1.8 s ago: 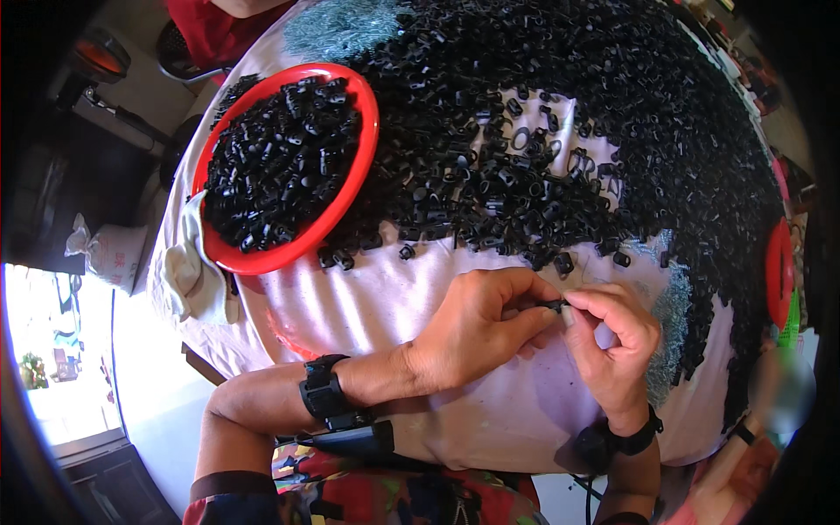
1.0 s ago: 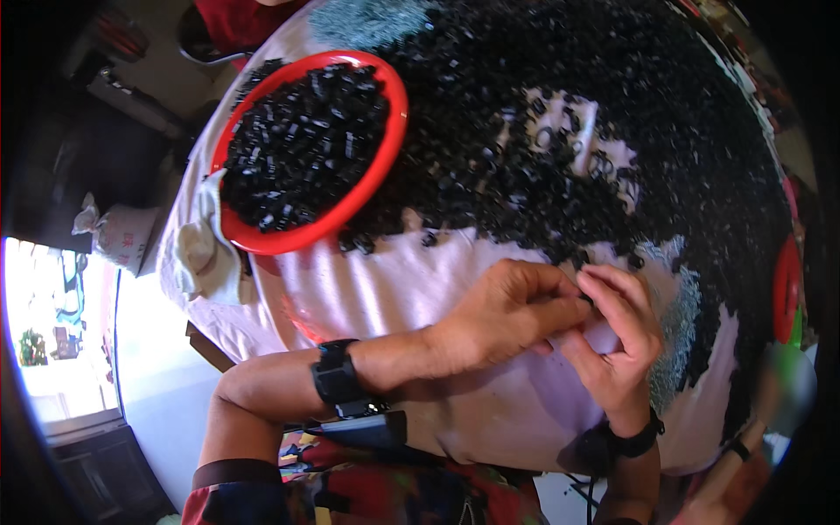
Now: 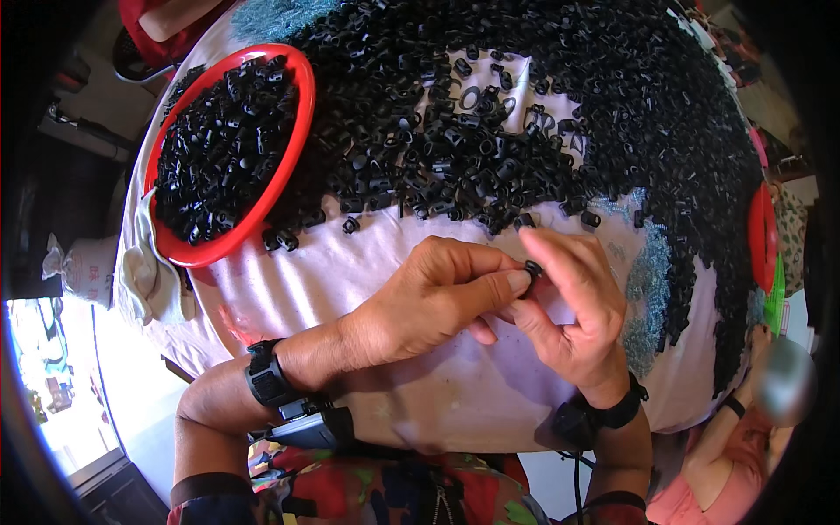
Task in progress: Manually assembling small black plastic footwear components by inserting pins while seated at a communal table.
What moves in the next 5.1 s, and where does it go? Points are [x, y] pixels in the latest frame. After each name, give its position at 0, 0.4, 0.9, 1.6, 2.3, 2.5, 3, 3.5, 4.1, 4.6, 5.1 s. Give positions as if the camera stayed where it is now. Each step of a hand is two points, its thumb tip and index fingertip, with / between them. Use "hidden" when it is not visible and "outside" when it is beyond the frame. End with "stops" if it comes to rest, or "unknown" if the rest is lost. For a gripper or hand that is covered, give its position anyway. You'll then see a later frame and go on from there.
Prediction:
black plastic cord-lock piece: [524, 222] [524, 222] [524, 222] [524, 222] [524, 222] [518, 250] [522, 278] stops
left hand: [522, 273]/[534, 288] [513, 268]/[531, 283] [526, 290]/[526, 286] [536, 297]/[541, 295] [262, 151]/[255, 105] [296, 138]/[296, 89] [472, 264]/[499, 224] [484, 277]/[511, 250] [484, 280]/[512, 252] [485, 276]/[506, 250] [500, 295]/[528, 265]
right hand: [512, 295]/[528, 236] [518, 296]/[530, 250] [512, 299]/[521, 248] [526, 299]/[524, 258] [558, 241]/[559, 202] [544, 252]/[535, 223] [586, 235]/[585, 222] [619, 228]/[619, 219] [618, 231]/[614, 217] [597, 231]/[600, 221] [559, 260]/[561, 251]

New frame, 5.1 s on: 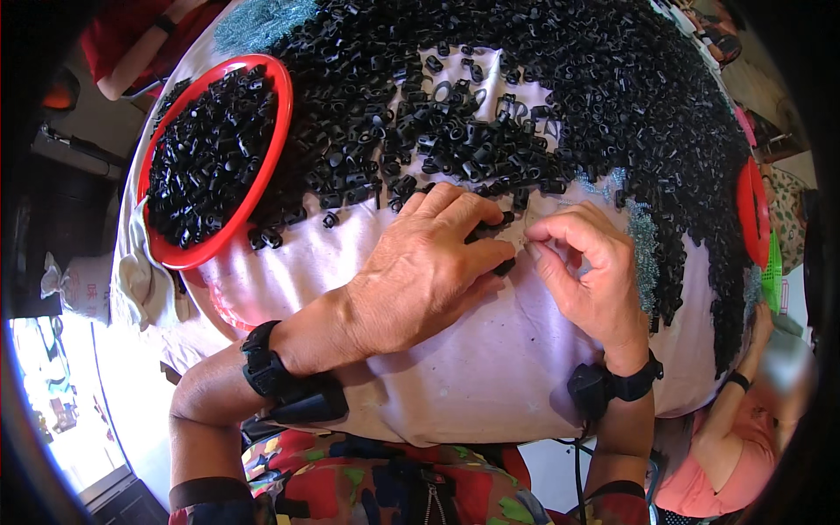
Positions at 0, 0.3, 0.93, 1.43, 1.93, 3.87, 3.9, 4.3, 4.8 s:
black plastic cord-lock piece: [504, 265] [504, 265] [496, 244] [500, 254] [469, 208] [483, 263] [483, 263] [485, 270] [491, 264]
small metal spring pin: [528, 241] [519, 248] [515, 248] [513, 252] hidden hidden hidden hidden hidden
left hand: [483, 282]/[509, 250] [488, 280]/[503, 251] [476, 267]/[499, 236] [489, 259]/[503, 237] [460, 213]/[479, 190] [473, 269]/[479, 258] [473, 269]/[480, 259] [476, 277]/[483, 268] [475, 278]/[482, 269]
right hand: [541, 244]/[541, 235] [533, 250]/[530, 241] [531, 255]/[527, 239] [528, 259]/[524, 244] [520, 258]/[504, 231] [507, 264]/[502, 251] [506, 265]/[501, 252] [508, 270]/[506, 261] [508, 271]/[507, 253]

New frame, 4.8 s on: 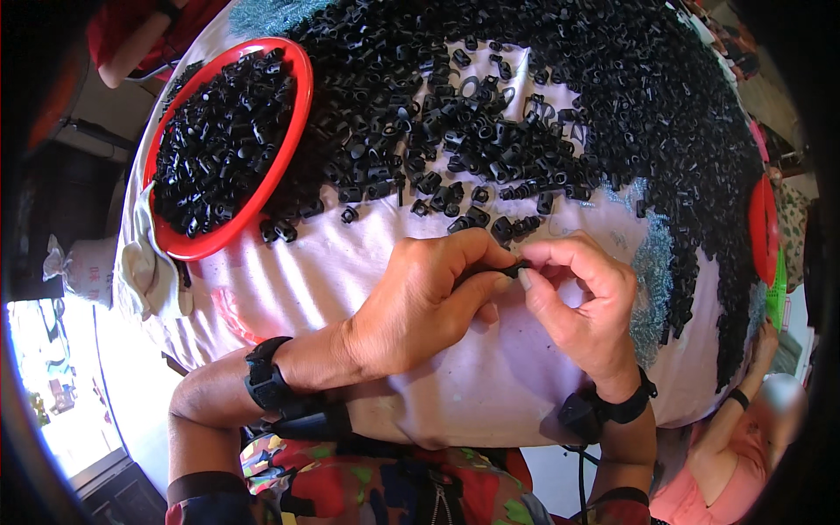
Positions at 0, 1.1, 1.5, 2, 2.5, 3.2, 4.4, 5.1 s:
black plastic cord-lock piece: [514, 269] [531, 259] [527, 264] [525, 274] [529, 279] [524, 278] hidden hidden
left hand: [496, 282]/[503, 272] [524, 270]/[522, 268] [527, 267]/[527, 271] [516, 279]/[512, 312] [522, 267]/[539, 287] [517, 273]/[519, 281] [248, 126]/[236, 123] [441, 240]/[464, 211]
right hand: [530, 277]/[531, 259] [520, 291]/[528, 235] [511, 287]/[519, 233] [504, 294]/[522, 244] [509, 287]/[526, 238] [510, 292]/[524, 234] [555, 241]/[536, 211] [594, 220]/[594, 202]

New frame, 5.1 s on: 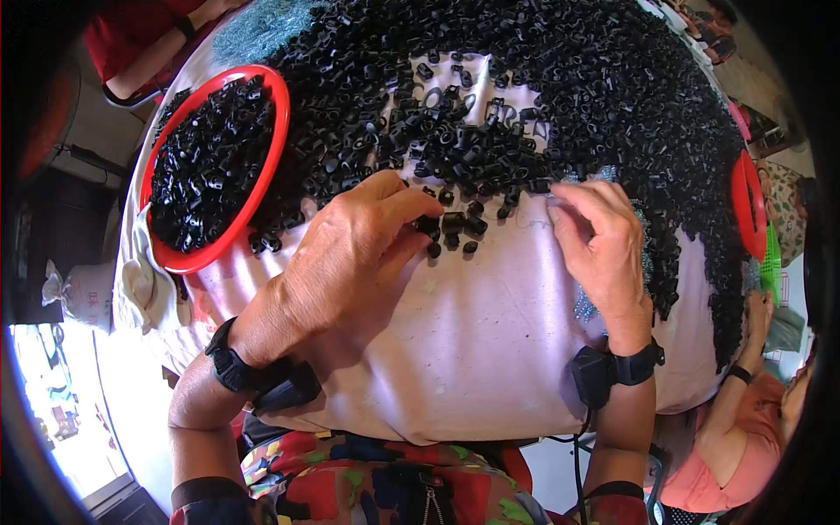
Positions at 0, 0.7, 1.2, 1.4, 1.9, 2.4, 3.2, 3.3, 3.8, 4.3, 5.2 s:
black plastic cord-lock piece: [427, 224] [425, 225] [451, 233] [467, 253] [476, 262] [475, 267] [436, 212] [447, 233] [478, 265] [476, 258] [476, 274]
small metal spring pin: hidden hidden [513, 235] [498, 248] [487, 260] hidden hidden hidden hidden hidden hidden
left hand: [412, 243]/[430, 213] [415, 239]/[423, 217] [438, 234]/[453, 230] [456, 247]/[475, 247] [465, 262]/[480, 255] [465, 264]/[483, 262] [423, 214]/[440, 212] [436, 232]/[451, 228] [468, 267]/[481, 256] [466, 264]/[476, 254] [468, 282]/[471, 275]
right hand: [561, 211]/[560, 194] [554, 214]/[553, 204] [528, 239]/[525, 228] [515, 252]/[509, 237] [506, 261]/[493, 248] [506, 267]/[486, 248] [494, 261]/[485, 242] [502, 259]/[495, 241] [506, 259]/[489, 237] [502, 266]/[491, 245] [498, 278]/[494, 266]

